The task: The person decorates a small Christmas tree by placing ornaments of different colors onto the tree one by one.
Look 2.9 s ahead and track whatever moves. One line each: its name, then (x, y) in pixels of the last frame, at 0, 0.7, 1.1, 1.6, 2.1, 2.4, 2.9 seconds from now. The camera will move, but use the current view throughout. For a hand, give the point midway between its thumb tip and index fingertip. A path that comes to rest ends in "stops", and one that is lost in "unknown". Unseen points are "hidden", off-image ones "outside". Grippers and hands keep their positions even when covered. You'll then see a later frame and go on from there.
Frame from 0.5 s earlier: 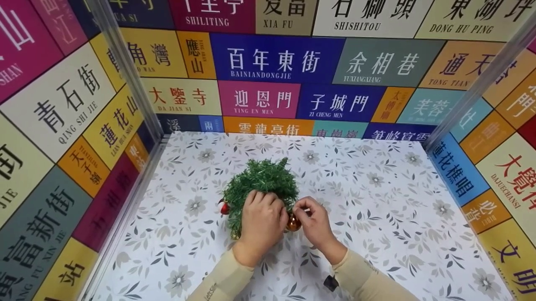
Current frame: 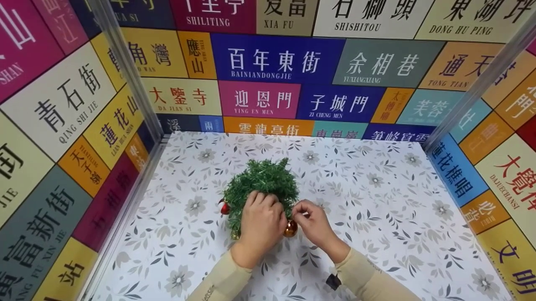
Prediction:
left hand: (284, 206) (284, 212) (286, 211) (287, 211) (266, 205) (213, 179) (200, 184)
right hand: (299, 210) (298, 216) (299, 215) (300, 212) (321, 202) (338, 200) (347, 196)

